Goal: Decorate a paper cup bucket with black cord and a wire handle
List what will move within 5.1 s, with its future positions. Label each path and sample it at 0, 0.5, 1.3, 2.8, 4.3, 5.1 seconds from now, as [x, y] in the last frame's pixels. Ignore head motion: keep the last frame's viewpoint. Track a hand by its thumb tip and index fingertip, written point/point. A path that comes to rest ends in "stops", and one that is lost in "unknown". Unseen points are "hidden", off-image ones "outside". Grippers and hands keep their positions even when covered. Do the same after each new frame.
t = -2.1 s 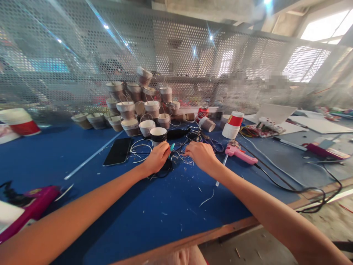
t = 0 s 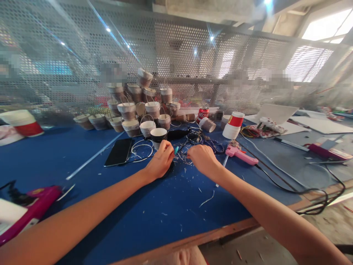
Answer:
left hand: [174, 152]/[173, 156] [175, 155]/[174, 158] [178, 157]/[177, 159] [177, 158]/[177, 159] [173, 150]/[174, 152] [177, 152]/[177, 152]
right hand: [192, 156]/[191, 159] [190, 155]/[191, 157] [190, 148]/[193, 152] [190, 149]/[191, 153] [192, 149]/[190, 152] [190, 144]/[193, 151]

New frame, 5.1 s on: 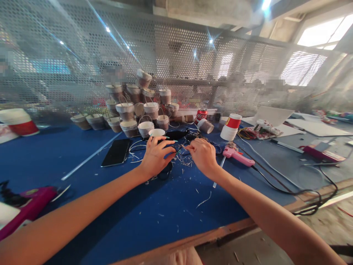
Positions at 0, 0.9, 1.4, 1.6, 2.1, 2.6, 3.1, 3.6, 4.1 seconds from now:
paper cup wrapped with black cord: [157, 134] [171, 145] [171, 143] stops

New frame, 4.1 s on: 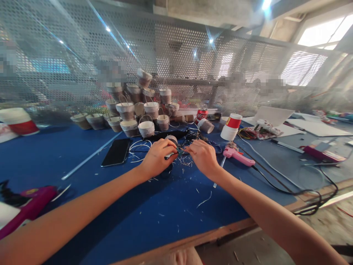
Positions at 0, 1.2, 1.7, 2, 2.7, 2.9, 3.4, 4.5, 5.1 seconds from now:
left hand: [178, 154]/[176, 155] [170, 148]/[168, 150] [170, 148]/[167, 150] [172, 150]/[172, 151] [176, 158]/[172, 152] [177, 157]/[174, 157] [176, 157]/[176, 158] [173, 160]/[173, 163] [172, 155]/[174, 156]
right hand: [187, 148]/[190, 155] [185, 150]/[188, 158] [182, 152]/[187, 159] [183, 153]/[186, 160] [184, 151]/[188, 158] [184, 151]/[188, 158] [187, 151]/[187, 159] [183, 155]/[186, 162] [185, 154]/[189, 159]

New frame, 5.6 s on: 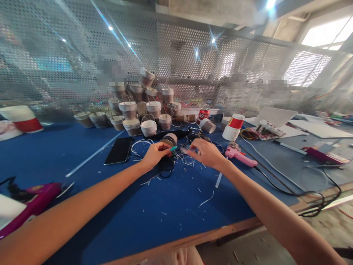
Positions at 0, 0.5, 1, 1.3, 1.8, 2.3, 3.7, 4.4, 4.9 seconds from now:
blue-handled scissors: [217, 147] [214, 146] [207, 140] [200, 133] [199, 148] [204, 146] [182, 172] [184, 170] [184, 170]
left hand: [174, 150]/[171, 149] [172, 149]/[170, 148] [173, 147]/[169, 148] [173, 147]/[169, 148] [170, 145]/[167, 146] [169, 144]/[165, 145] [167, 142]/[164, 144] stops
right hand: [186, 151]/[192, 151] [207, 150]/[214, 147] [209, 144]/[207, 144] [200, 145]/[198, 140] [205, 132]/[195, 156] [214, 132]/[197, 159] [188, 153]/[180, 184] [189, 152]/[184, 179] [190, 151]/[185, 176]

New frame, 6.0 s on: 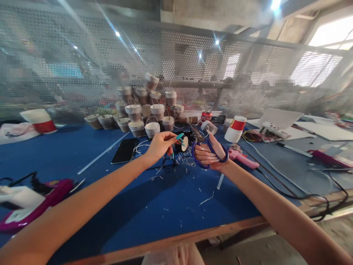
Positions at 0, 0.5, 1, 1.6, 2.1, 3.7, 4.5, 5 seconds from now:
paper cup wrapped with black cord: [181, 143] [182, 144] [182, 144] [182, 143] [171, 138] [168, 132] stops
blue-handled scissors: [205, 145] [229, 133] [231, 131] [227, 133] [213, 139] [207, 144] [198, 147] [197, 148]
black cord: [167, 160] [191, 142] [194, 148] [194, 149] [194, 149] [179, 144] [179, 134] [180, 132]
left hand: [182, 137]/[180, 139] [204, 88]/[207, 91] [212, 126]/[209, 126] [180, 148]/[194, 140] [172, 142]/[170, 128] [164, 156]/[174, 154] [165, 129]/[168, 128] [165, 126]/[170, 123]
right hand: [211, 130]/[207, 148] [230, 122]/[222, 135] [230, 122]/[221, 135] [233, 122]/[221, 135] [216, 127]/[208, 143] [212, 131]/[205, 150] [201, 139]/[192, 157] [201, 141]/[189, 158]

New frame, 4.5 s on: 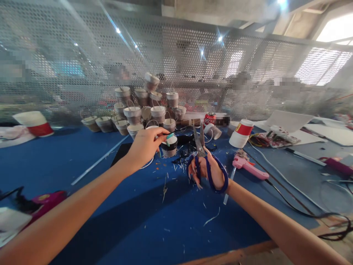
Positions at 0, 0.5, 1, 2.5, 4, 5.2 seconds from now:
left hand: [167, 137]/[170, 135] [167, 134]/[172, 131] [170, 138]/[175, 131] [175, 143]/[180, 138] [178, 147]/[183, 146] [179, 148]/[185, 147]
right hand: [207, 150]/[196, 169] [207, 153]/[194, 169] [204, 159]/[193, 169] [201, 161]/[194, 170] [203, 160]/[196, 168] [193, 163]/[202, 173]

